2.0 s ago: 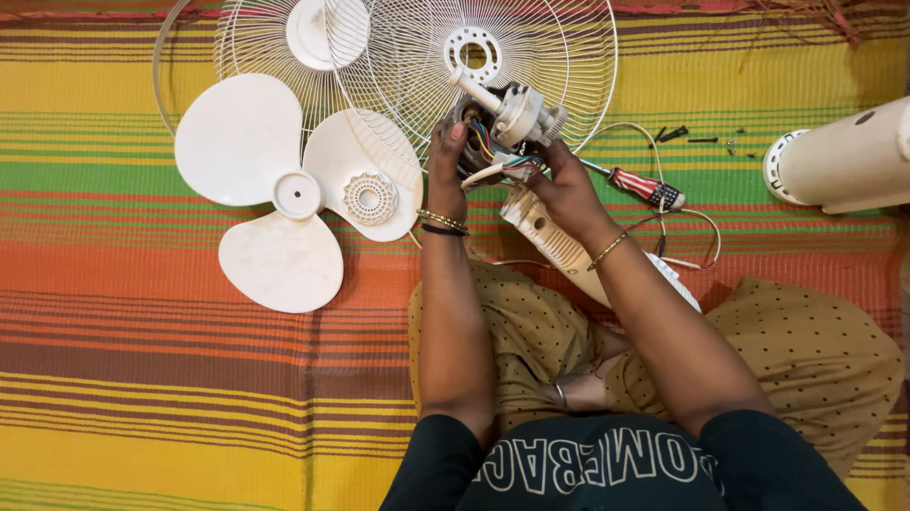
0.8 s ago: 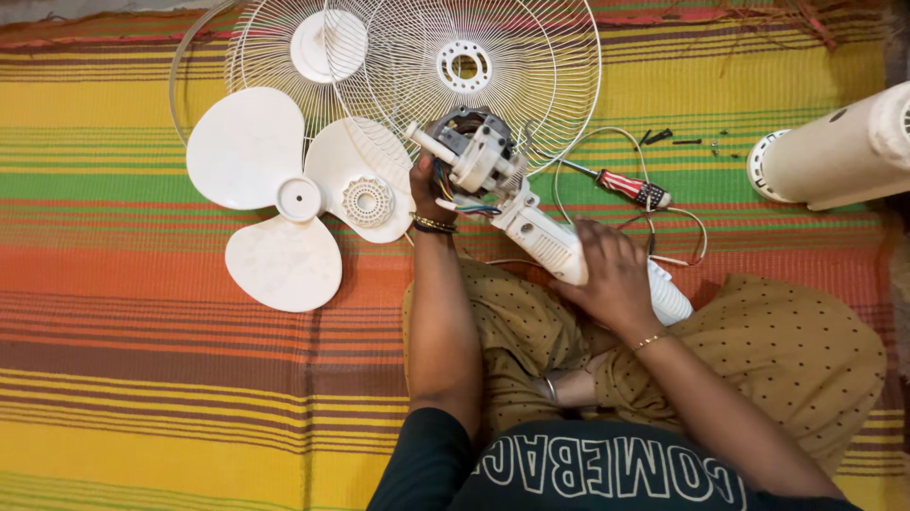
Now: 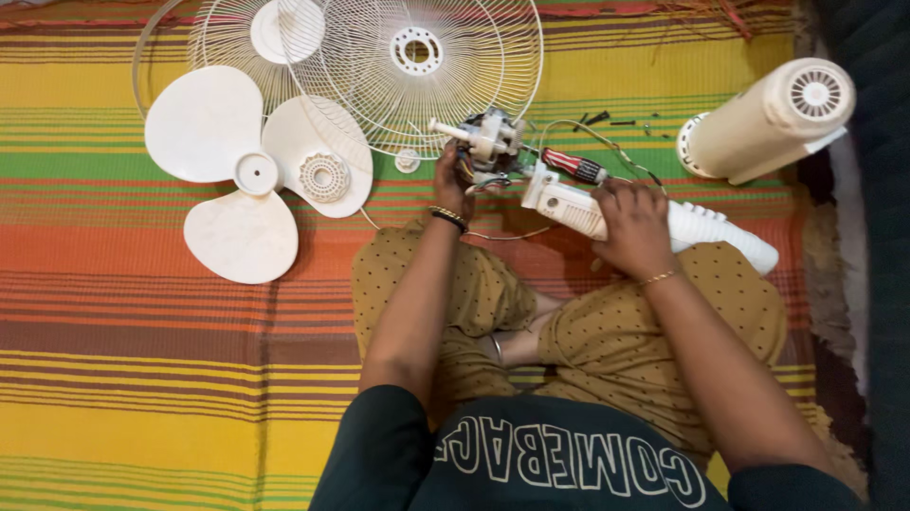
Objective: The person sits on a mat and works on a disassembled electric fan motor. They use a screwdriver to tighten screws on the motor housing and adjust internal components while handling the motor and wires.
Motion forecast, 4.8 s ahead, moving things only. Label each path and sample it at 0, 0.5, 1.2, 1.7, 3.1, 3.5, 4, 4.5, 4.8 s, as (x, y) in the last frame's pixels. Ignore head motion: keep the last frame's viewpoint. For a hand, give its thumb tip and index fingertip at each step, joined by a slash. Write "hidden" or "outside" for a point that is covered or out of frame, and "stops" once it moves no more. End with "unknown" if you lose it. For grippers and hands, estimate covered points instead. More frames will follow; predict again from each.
fan motor with white gearbox: (488, 143) (484, 161) (480, 178) (478, 185) (481, 185) (487, 180) (499, 183) stops
left hand: (449, 151)/(464, 135) (448, 165)/(457, 160) (444, 175)/(457, 159) (447, 186)/(456, 162) (446, 190)/(456, 166) (447, 183)/(423, 159) (512, 189)/(516, 161) stops
right hand: (597, 243)/(594, 192) (601, 238)/(592, 201) (536, 160)/(530, 164) (519, 180)/(516, 174) (522, 203)/(525, 190) stops

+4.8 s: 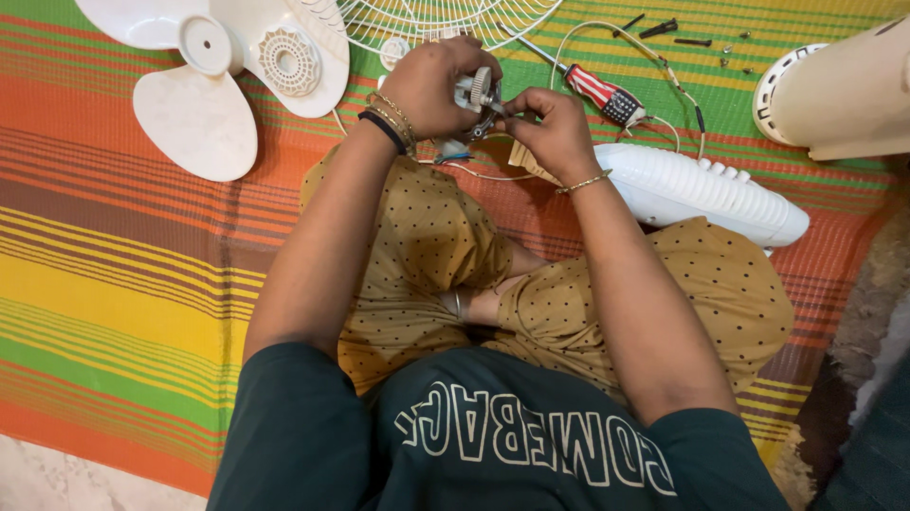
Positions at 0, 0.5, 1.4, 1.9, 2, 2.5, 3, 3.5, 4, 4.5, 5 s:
fan motor with white gearbox: (472, 97) (481, 101) (484, 91) (477, 91) (466, 96) (454, 121) (429, 103) (442, 88) (447, 85) (448, 79) (440, 73)
left hand: (484, 118)/(493, 79) (488, 114)/(492, 66) (495, 115)/(491, 65) (477, 91)/(477, 55) (472, 90)/(473, 57) (469, 118)/(471, 88) (446, 116)/(455, 79) (453, 99)/(468, 53) (456, 96)/(471, 51) (453, 93)/(471, 44) (448, 103)/outside
right hand: (504, 126)/(509, 117) (507, 125)/(509, 118) (512, 118)/(511, 113) (513, 124)/(515, 110) (530, 119)/(545, 100) (775, 71)/(776, 59) (650, 121)/(649, 115) (625, 118)/(633, 115) (725, 81)/(726, 88) (710, 90)/(718, 96) (473, 131)/(474, 122)

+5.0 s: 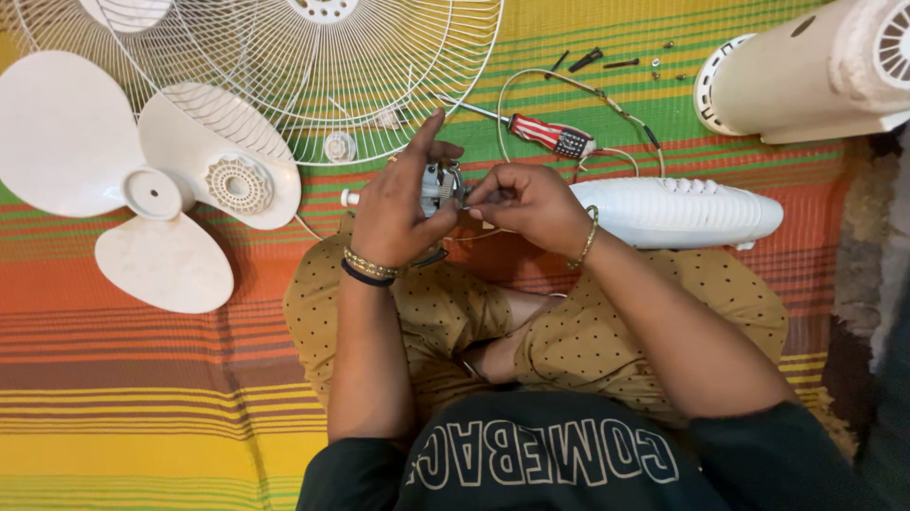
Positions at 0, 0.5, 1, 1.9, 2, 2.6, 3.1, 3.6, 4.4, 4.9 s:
left hand: (450, 206)/(436, 113) (449, 205)/(436, 111) (442, 201)/(438, 113) (443, 196)/(437, 115) (443, 196)/(437, 115) (444, 196)/(437, 117) (444, 194)/(438, 117) stops
right hand: (476, 215)/(473, 205) (473, 217)/(470, 208) (468, 217)/(471, 207) (465, 207)/(475, 208) (467, 202)/(478, 205) (461, 213)/(469, 208) (462, 217)/(471, 206) (466, 200)/(477, 203) (469, 211)/(476, 203) (459, 208)/(463, 204)

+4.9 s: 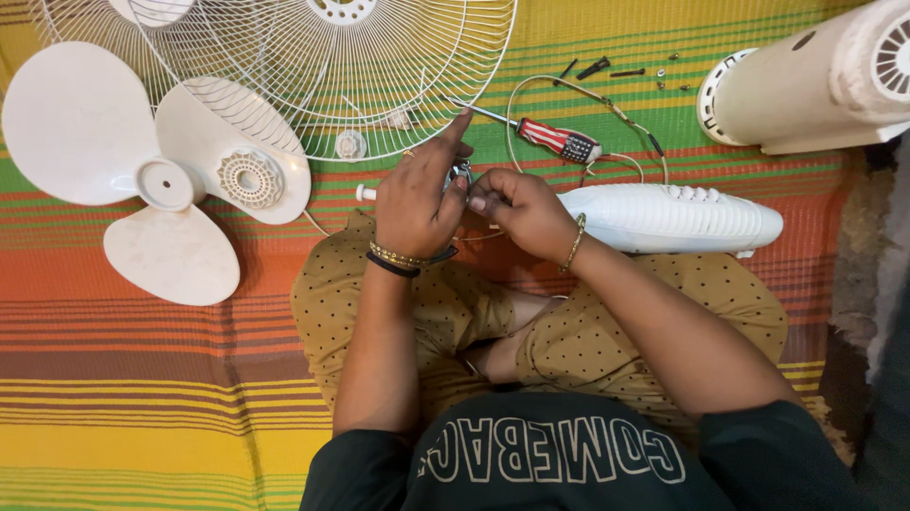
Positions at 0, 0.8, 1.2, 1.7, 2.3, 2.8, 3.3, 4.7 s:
flag-patterned screwdriver: (540, 135) (540, 135) (540, 135) (540, 135) (539, 129) (687, 132) (643, 175) (645, 124)
left hand: (459, 181)/(464, 111) (456, 173)/(459, 107) (456, 168)/(456, 107) (458, 169)/(460, 108) (455, 169)/(463, 113) (452, 171)/(463, 120) (445, 169)/(457, 114) (443, 156)/(453, 111)
right hand: (471, 204)/(475, 199) (471, 199)/(475, 198) (487, 206)/(485, 199) (485, 183)/(489, 194) (561, 155)/(578, 131) (767, 143)/(767, 127) (723, 176)/(716, 181) (722, 134)/(710, 134)

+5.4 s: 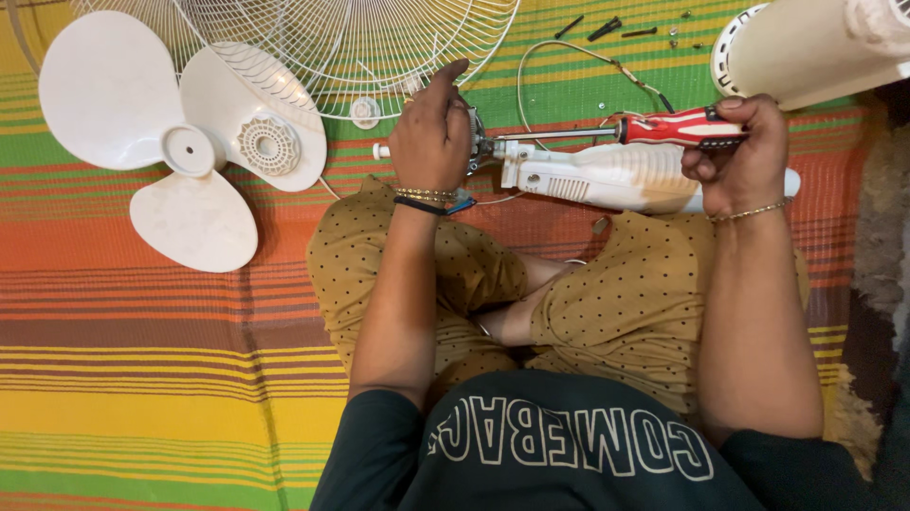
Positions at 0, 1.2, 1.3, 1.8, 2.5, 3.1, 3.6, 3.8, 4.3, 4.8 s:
flag-patterned screwdriver: (647, 129) (645, 127) (645, 127) (644, 127) (641, 123) (634, 107) (634, 107) (630, 106) (627, 108) (648, 92)
right hand: (738, 103)/(723, 118) (729, 101)/(714, 120) (728, 101)/(715, 119) (726, 95)/(712, 117) (703, 141)/(719, 108) (737, 78)/(733, 75) (722, 88)/(719, 67) (752, 59)/(748, 56) (713, 63)/(693, 80) (739, 93)/(736, 66)

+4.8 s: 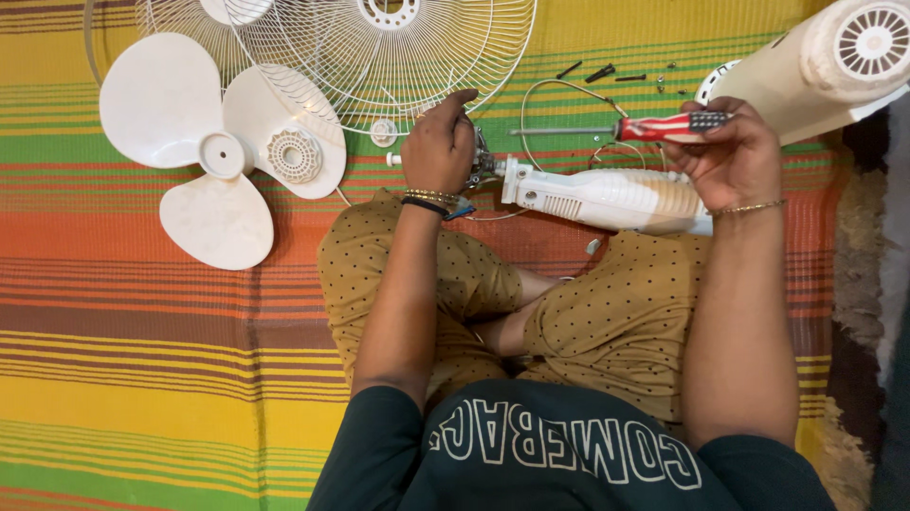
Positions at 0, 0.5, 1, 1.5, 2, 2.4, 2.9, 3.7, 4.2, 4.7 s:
flag-patterned screwdriver: (640, 129) (599, 87) (561, 95) (573, 111) stops
left hand: (460, 117)/(472, 93) (466, 116)/(478, 90) (472, 121)/(477, 94) (470, 126)/(474, 101) (469, 126)/(474, 98) (466, 125)/(473, 97) (473, 120)/(482, 91) (477, 120)/(490, 90) (482, 132)/(496, 94) (511, 167)/(520, 115)
right hand: (717, 129)/(714, 107) (609, 135)/(607, 119) (543, 168)/(535, 145) (500, 166)/(494, 134) (497, 165)/(496, 143) (513, 156)/(509, 143) (557, 121)/(558, 115) (532, 112)/(539, 112) (505, 167)/(504, 161) (507, 167)/(505, 162)

